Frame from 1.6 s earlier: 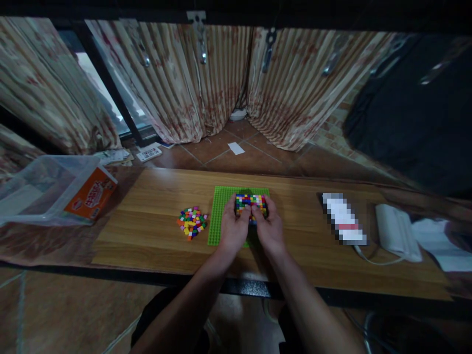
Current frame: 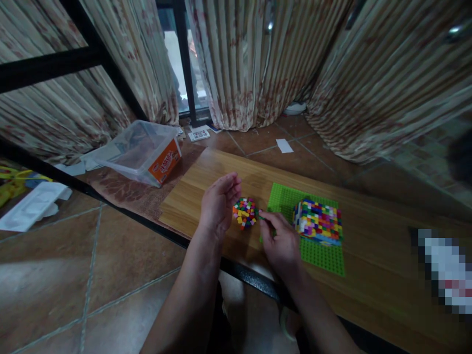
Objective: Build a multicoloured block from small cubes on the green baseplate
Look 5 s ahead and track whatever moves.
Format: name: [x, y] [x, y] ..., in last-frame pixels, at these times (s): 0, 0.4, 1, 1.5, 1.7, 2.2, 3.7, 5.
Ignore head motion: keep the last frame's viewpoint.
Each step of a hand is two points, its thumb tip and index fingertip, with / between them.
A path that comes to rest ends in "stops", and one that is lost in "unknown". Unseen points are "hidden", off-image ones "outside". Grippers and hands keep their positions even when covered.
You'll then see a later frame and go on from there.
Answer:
small dark purple cube: [260, 217] [297, 228] [309, 230] [319, 228] [316, 225] hidden hidden hidden
left hand: [233, 178]/[235, 176] [275, 200]/[277, 199] [306, 233]/[319, 232] [310, 237]/[319, 231] [311, 238]/[322, 231] [310, 238]/[324, 233] [243, 184]/[246, 182] [294, 220]/[299, 223]
right hand: [262, 221]/[256, 215] [300, 228]/[296, 223] [318, 229]/[315, 228] [327, 226]/[324, 225] [322, 223]/[321, 226] [319, 224]/[318, 229] [255, 222]/[251, 219] [329, 224]/[324, 222]

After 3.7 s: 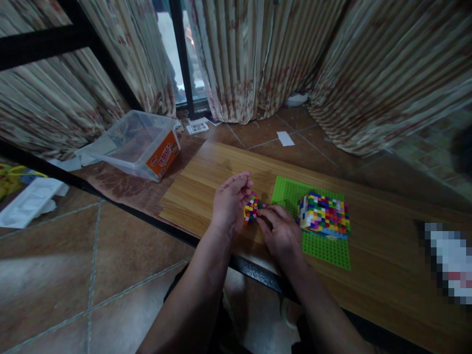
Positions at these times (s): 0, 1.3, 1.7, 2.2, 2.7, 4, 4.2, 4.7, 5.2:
small yellow cube: hidden [333, 215] [317, 218] [321, 219] [320, 218] hidden hidden hidden hidden
left hand: [248, 177]/[250, 175] [300, 214]/[305, 217] [312, 224]/[322, 226] [314, 230]/[323, 224] [316, 231]/[327, 226] [258, 177]/[258, 176] [257, 179]/[258, 178] [256, 180]/[258, 179] [266, 192]/[269, 192]
right hand: [259, 217]/[254, 213] [338, 218]/[332, 216] [321, 222]/[315, 221] [327, 220]/[323, 220] [327, 219]/[324, 219] [268, 225]/[261, 223] [262, 221]/[256, 217] [258, 218]/[254, 210] [266, 216]/[261, 211]

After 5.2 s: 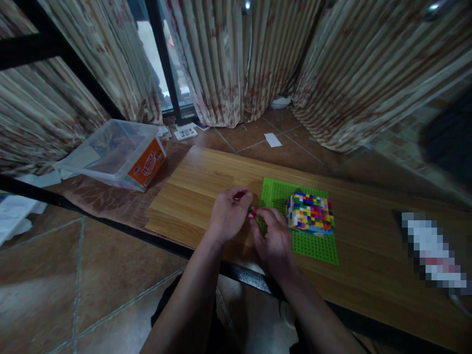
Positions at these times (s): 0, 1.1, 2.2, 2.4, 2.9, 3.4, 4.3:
small pink cube: [252, 211] [276, 221] [312, 216] [302, 217] stops
left hand: [252, 195]/[255, 195] [282, 223]/[276, 212] [290, 219]/[286, 229] [292, 220]/[290, 229] [300, 231]/[303, 224] stops
right hand: [254, 219]/[250, 214] [277, 224]/[272, 222] [313, 218]/[309, 215] [309, 221]/[304, 218] [303, 221]/[301, 218] [308, 218]/[305, 217] [307, 218]/[304, 217]

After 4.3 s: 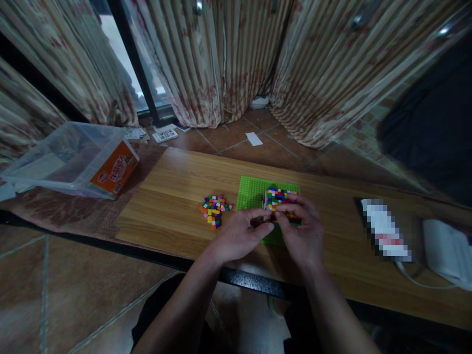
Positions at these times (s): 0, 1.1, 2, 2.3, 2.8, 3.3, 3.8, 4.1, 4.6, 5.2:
small pink cube: [274, 212] [256, 215] [267, 215] [269, 215] [270, 213] [270, 211] hidden hidden hidden hidden
small blue cube: hidden hidden hidden hidden hidden hidden hidden hidden [218, 225] [239, 216]
left hand: [273, 226]/[276, 219] [260, 215]/[265, 205] [264, 220]/[273, 216] [265, 227]/[277, 216] [267, 229]/[274, 216] [266, 231]/[269, 214] [249, 209]/[258, 202] [215, 188]/[219, 183] [212, 188]/[215, 185] [240, 211]/[242, 209]
right hand: [279, 212]/[276, 212] [262, 220]/[258, 214] [272, 214]/[270, 214] [274, 214]/[273, 212] [276, 211]/[273, 211] [275, 210]/[272, 212] [277, 216]/[274, 212] [230, 229]/[223, 224] [220, 229]/[215, 224] [239, 221]/[234, 214]

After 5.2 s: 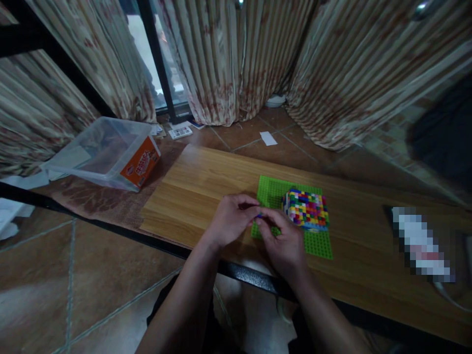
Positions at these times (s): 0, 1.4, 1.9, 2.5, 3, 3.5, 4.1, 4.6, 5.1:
small blue cube: [261, 215] [326, 227] [324, 226] [325, 228] [327, 226] [329, 222] [324, 222] [324, 222] hidden
left hand: [262, 210]/[263, 209] [275, 214]/[278, 211] [277, 216]/[281, 212] [280, 216]/[283, 210] [279, 216]/[282, 210] [279, 213]/[285, 211] [279, 214]/[285, 211] [284, 216]/[290, 212] [304, 220]/[305, 213]
right hand: [260, 221]/[255, 214] [331, 230]/[325, 226] [326, 229]/[325, 226] [328, 230]/[325, 234] [331, 229]/[333, 234] [333, 217]/[331, 223] [327, 217]/[326, 224] [327, 217]/[326, 225] [342, 226]/[337, 222]

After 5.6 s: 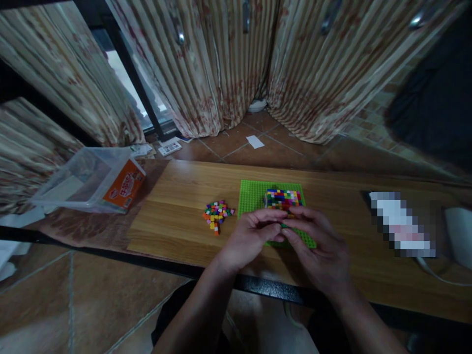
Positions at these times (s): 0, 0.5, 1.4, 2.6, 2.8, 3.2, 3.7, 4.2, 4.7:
small orange cube: hidden hidden hidden hidden [214, 234] [215, 230] [218, 226] [243, 213] [254, 212]
left hand: [289, 229]/[291, 218] [251, 203]/[252, 201] [256, 206]/[258, 204] [224, 189]/[225, 190] [214, 188]/[214, 189] [210, 191]/[210, 190] [213, 196]/[215, 193] [244, 217]/[247, 216] [252, 216]/[258, 213]
right hand: [286, 233]/[282, 225] [306, 221]/[305, 217] [297, 220]/[303, 214] [308, 220]/[310, 218] [253, 242]/[247, 243] [217, 239]/[222, 234] [223, 228]/[223, 230] [248, 218]/[245, 212] [259, 217]/[252, 209]

